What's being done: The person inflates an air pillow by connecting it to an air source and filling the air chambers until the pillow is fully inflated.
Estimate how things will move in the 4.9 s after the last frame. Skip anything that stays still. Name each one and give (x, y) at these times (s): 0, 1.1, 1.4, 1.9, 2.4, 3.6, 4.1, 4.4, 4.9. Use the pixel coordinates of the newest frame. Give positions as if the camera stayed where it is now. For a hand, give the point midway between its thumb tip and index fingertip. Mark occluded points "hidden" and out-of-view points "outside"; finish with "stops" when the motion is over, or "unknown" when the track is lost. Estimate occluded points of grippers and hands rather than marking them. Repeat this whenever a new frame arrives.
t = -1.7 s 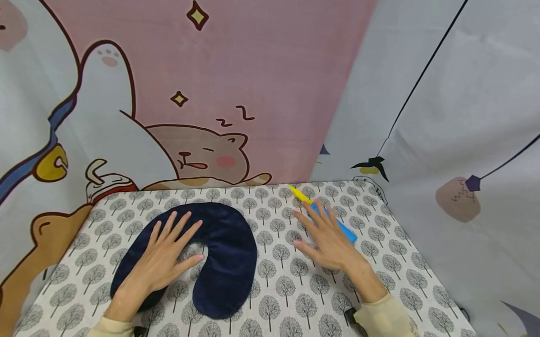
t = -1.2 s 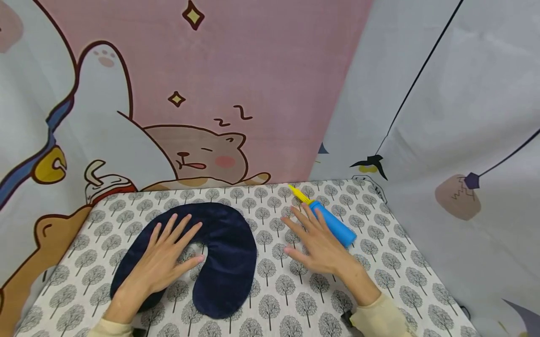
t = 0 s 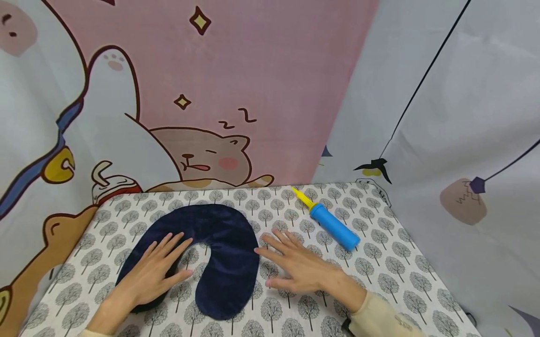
left hand: (198, 256) (185, 259) (184, 260) (183, 260) (182, 260) (173, 251) (181, 247) (183, 248) (202, 243)
right hand: (266, 266) (260, 275) (259, 274) (258, 268) (256, 271) (244, 294) (239, 303) (242, 306) (246, 280)

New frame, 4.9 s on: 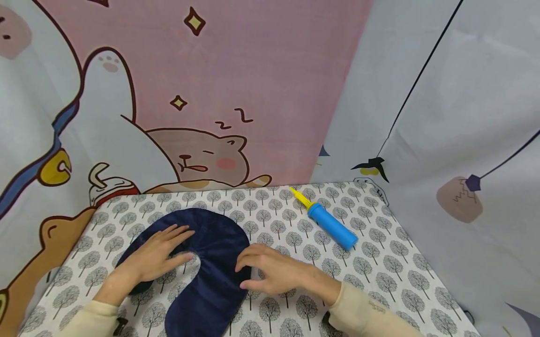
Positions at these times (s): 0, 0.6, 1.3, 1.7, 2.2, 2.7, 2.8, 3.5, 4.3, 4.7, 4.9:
left hand: (200, 244) (236, 254) (246, 257) (244, 259) unknown
right hand: (244, 280) (260, 262) (261, 253) (258, 251) (257, 249) (256, 248) (256, 248) (259, 244) (251, 228) stops

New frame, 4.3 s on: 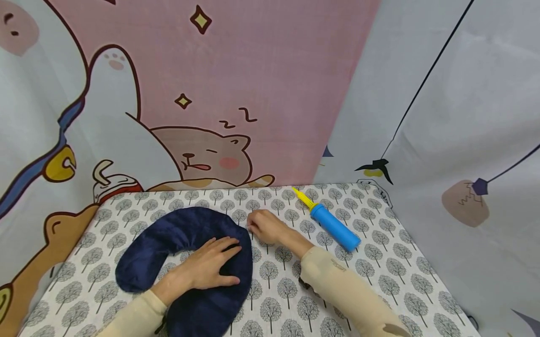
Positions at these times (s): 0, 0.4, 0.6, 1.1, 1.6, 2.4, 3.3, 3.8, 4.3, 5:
navy U-shaped inflatable neck pillow: (209, 236) (210, 236) (210, 238) (210, 239) (215, 238) (225, 231) (226, 234) (228, 234) (230, 235) (234, 236)
left hand: (246, 264) (247, 266) (249, 271) (249, 292) (240, 303) (206, 289) (199, 289) (231, 257) (230, 239) (250, 269)
right hand: (253, 228) (254, 227) (254, 227) (255, 227) (260, 227) (272, 234) (271, 244) (272, 245) (273, 248) (275, 258)

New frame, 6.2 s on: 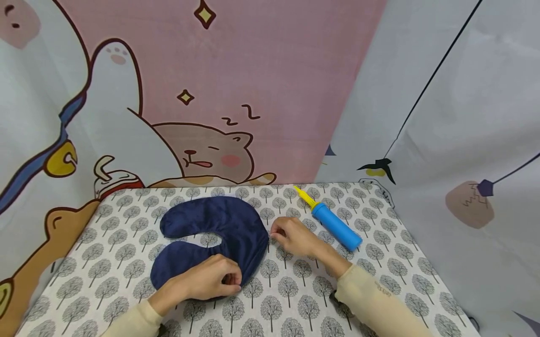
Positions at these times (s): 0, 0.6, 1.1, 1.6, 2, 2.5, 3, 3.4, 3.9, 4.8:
left hand: (244, 292) (259, 274) (266, 272) (262, 275) (257, 286) (253, 295) (255, 296) (256, 298) (255, 298) (258, 292)
right hand: (277, 237) (280, 236) (283, 239) (283, 240) (284, 237) (283, 224) (281, 218) (278, 215) (273, 213) (277, 226)

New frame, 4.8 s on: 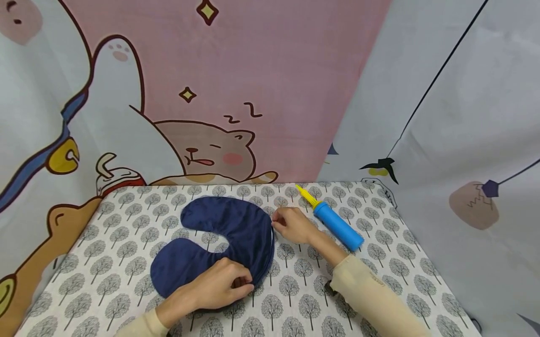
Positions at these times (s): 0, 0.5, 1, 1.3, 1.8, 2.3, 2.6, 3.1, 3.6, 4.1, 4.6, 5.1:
left hand: (259, 291) (257, 286) (246, 283) (235, 283) (248, 263) (253, 256) (240, 251) (226, 249) (221, 254) (226, 253) (237, 251) (246, 249)
right hand: (279, 225) (285, 254) (278, 251) (279, 252) (280, 252) (282, 251) (283, 248) (284, 245) (284, 246) (283, 247) (274, 254) (272, 253)

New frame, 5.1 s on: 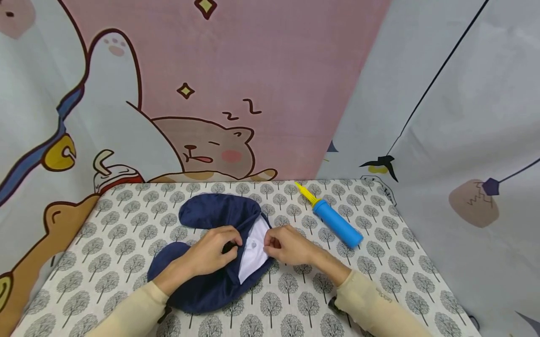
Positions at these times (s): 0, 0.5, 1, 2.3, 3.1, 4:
left hand: (245, 247) (247, 246) (247, 247) (246, 247) (247, 246) (257, 243)
right hand: (271, 252) (268, 247) (267, 246) (261, 247) (259, 244) (260, 242)

